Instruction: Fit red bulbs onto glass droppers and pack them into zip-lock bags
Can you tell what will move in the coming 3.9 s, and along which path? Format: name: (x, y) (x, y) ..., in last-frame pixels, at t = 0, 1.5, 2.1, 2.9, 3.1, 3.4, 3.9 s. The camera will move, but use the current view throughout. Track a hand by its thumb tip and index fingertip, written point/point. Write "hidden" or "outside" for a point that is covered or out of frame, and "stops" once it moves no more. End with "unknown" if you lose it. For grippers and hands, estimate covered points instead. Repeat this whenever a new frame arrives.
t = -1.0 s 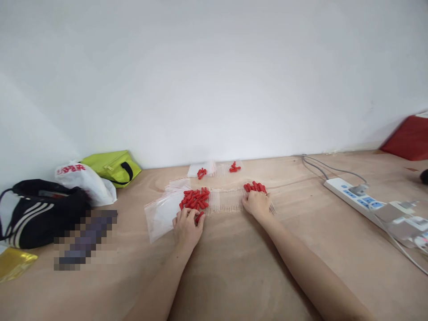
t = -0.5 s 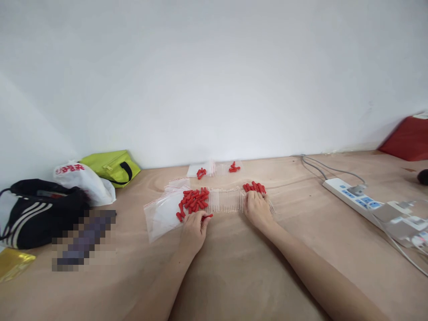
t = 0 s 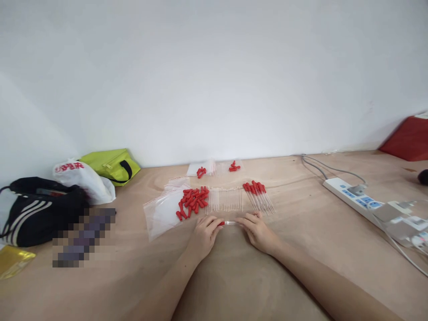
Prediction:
red rubber bulb: (221, 224) (220, 234) (221, 229) (242, 187) stops
glass dropper tube: (231, 223) (231, 232) (229, 229) (246, 199) (245, 198) hidden hidden
left hand: (221, 226)/(225, 222) (226, 233)/(226, 238) (223, 230)/(224, 229) (217, 225)/(218, 222) (217, 225)/(218, 222) (217, 224)/(216, 221) (205, 206)/(204, 202)
right hand: (244, 224)/(233, 221) (236, 229)/(235, 236) (233, 230)/(234, 233) (247, 195)/(247, 196) (245, 196)/(245, 198) (243, 198)/(245, 202) (241, 199)/(243, 202)

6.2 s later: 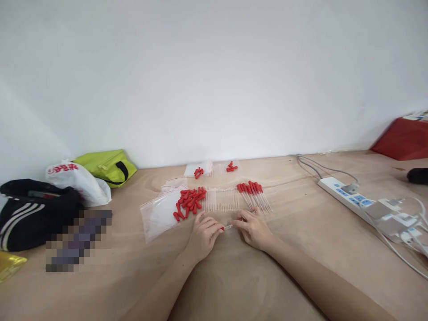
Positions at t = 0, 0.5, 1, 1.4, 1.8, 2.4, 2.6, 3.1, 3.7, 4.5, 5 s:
red rubber bulb: (221, 229) (222, 231) (222, 232) (220, 230) (240, 188) stops
glass dropper tube: (229, 226) (229, 229) (228, 231) (227, 229) (247, 200) (244, 197) (244, 198) stops
red rubber bulb: hidden hidden hidden hidden hidden hidden hidden (195, 209) (200, 206) (220, 226) (221, 229)
glass dropper tube: hidden hidden hidden hidden hidden hidden (235, 201) (235, 199) (232, 224) (231, 225) (229, 228)
left hand: (221, 228)/(225, 231) (223, 230)/(225, 233) (224, 231)/(225, 234) (221, 228)/(226, 228) (218, 226)/(221, 219) (218, 227)/(221, 226) (214, 223)/(216, 222) (200, 206)/(196, 205) (200, 210)/(198, 210) (220, 226)/(223, 225) (222, 229)/(223, 230)
right hand: (241, 223)/(230, 224) (236, 228)/(232, 231) (232, 228)/(230, 233) (231, 228)/(231, 230) (251, 194)/(250, 192) (245, 194)/(246, 195) (239, 197)/(242, 200) (240, 198)/(241, 200) (242, 223)/(243, 225) (235, 224)/(237, 225) (233, 226)/(235, 229)

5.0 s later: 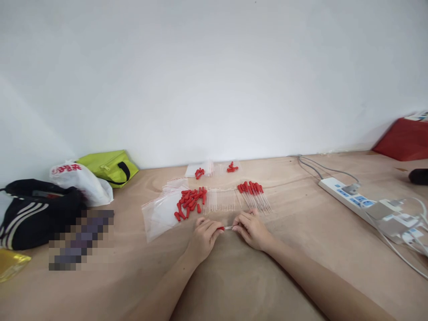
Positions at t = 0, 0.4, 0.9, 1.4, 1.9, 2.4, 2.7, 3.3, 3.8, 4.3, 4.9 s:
red rubber bulb: (221, 229) (222, 232) (222, 234) (219, 231) (230, 195) (237, 187) stops
glass dropper tube: (229, 228) (230, 230) (229, 232) (227, 230) (238, 204) (241, 197) (241, 197) (243, 199) stops
red rubber bulb: hidden hidden hidden hidden hidden hidden hidden (197, 206) (215, 227) (219, 226) (220, 225)
glass dropper tube: hidden hidden hidden hidden hidden hidden (234, 201) (235, 201) (232, 225) (229, 226) (229, 224)
left hand: (222, 229)/(224, 230) (223, 231)/(223, 235) (225, 233)/(223, 238) (224, 231)/(222, 234) (214, 223)/(213, 215) (216, 226)/(215, 227) (213, 223)/(212, 224) (198, 210)/(196, 212) (211, 229)/(212, 226) (219, 225)/(220, 226) (219, 226)/(224, 224)
right hand: (233, 227)/(235, 229) (234, 227)/(235, 232) (233, 229)/(233, 234) (229, 227)/(228, 233) (240, 207)/(239, 208) (241, 195)/(242, 197) (239, 197)/(241, 199) (239, 198)/(242, 200) (242, 224)/(246, 225) (234, 223)/(237, 224) (234, 223)/(235, 227)

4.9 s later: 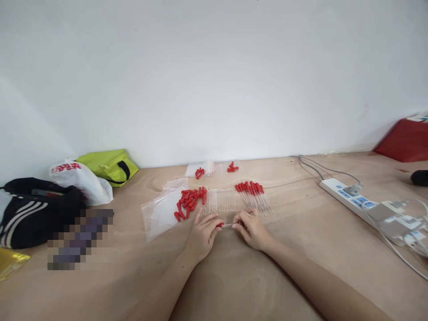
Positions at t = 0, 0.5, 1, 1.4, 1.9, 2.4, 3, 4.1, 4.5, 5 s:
red rubber bulb: (220, 225) (220, 227) (221, 230) (221, 231) (220, 231) (238, 189) stops
glass dropper tube: (229, 225) (229, 226) (229, 229) (228, 230) (227, 230) (245, 200) (241, 198) (244, 201) stops
red rubber bulb: hidden hidden hidden hidden hidden hidden hidden (199, 208) (211, 222) (212, 227)
glass dropper tube: hidden hidden hidden hidden hidden hidden (234, 201) (236, 215) (232, 223) (230, 229)
left hand: (219, 226)/(224, 225) (219, 227)/(223, 230) (220, 229)/(224, 234) (221, 231)/(223, 235) (221, 230)/(224, 234) (214, 224)/(215, 222) (215, 225)/(216, 227) (203, 207)/(201, 208) (211, 225)/(209, 227) (211, 227)/(214, 227)
right hand: (234, 224)/(235, 227) (233, 225)/(235, 229) (233, 226)/(235, 230) (233, 227)/(233, 233) (229, 226)/(230, 233) (245, 202)/(244, 204) (241, 196)/(242, 199) (241, 218)/(244, 222) (240, 225)/(244, 226) (235, 226)/(238, 227)

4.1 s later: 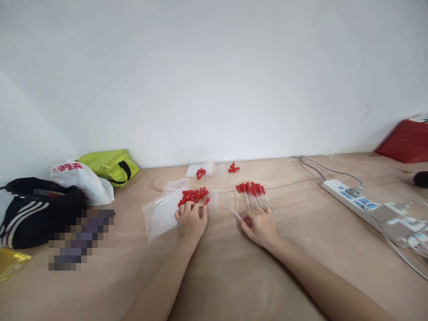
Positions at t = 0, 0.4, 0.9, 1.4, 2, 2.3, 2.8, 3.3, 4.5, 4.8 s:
red rubber bulb: (200, 209) (212, 222) (214, 228) (220, 226) (223, 232) (224, 234) (223, 236) (222, 235) (235, 190) (234, 190)
glass dropper tube: (237, 216) (234, 223) (232, 229) (231, 225) (231, 231) (231, 232) (230, 234) (230, 234) (239, 200) (240, 200)
left hand: (205, 207)/(203, 209) (212, 226)/(210, 227) (213, 227)/(216, 228) (218, 227)/(222, 225) (224, 233)/(225, 236) (223, 234)/(225, 238) (225, 236)/(224, 240) (224, 235)/(224, 238) (217, 227)/(217, 220) (213, 223)/(213, 219)
right hand: (242, 219)/(245, 223) (242, 226)/(245, 227) (236, 227)/(239, 228) (238, 224)/(239, 227) (236, 229)/(239, 232) (235, 230)/(238, 232) (235, 231)/(236, 235) (231, 230)/(232, 236) (236, 199)/(238, 201) (236, 201)/(239, 204)

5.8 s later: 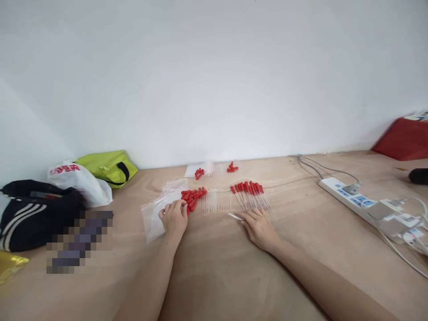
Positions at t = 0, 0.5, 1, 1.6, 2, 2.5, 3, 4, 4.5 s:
red rubber bulb: (183, 206) (195, 206) (221, 224) (222, 230) (222, 231) (222, 233) (220, 227) (233, 189) (233, 189)
glass dropper tube: (235, 217) (235, 218) (232, 220) (232, 228) (231, 230) (229, 232) (228, 226) (238, 199) hidden
left hand: (185, 205)/(185, 205) (195, 209)/(197, 208) (219, 226)/(224, 224) (222, 229)/(226, 232) (224, 231)/(225, 235) (224, 233)/(226, 237) (222, 228)/(224, 229) (219, 227)/(221, 223) (191, 206)/(189, 205)
right hand: (243, 220)/(237, 217) (244, 220)/(239, 222) (244, 222)/(233, 217) (238, 227)/(229, 226) (237, 229)/(233, 231) (232, 230)/(230, 236) (232, 227)/(234, 231) (239, 198)/(243, 199) (234, 199)/(236, 201)

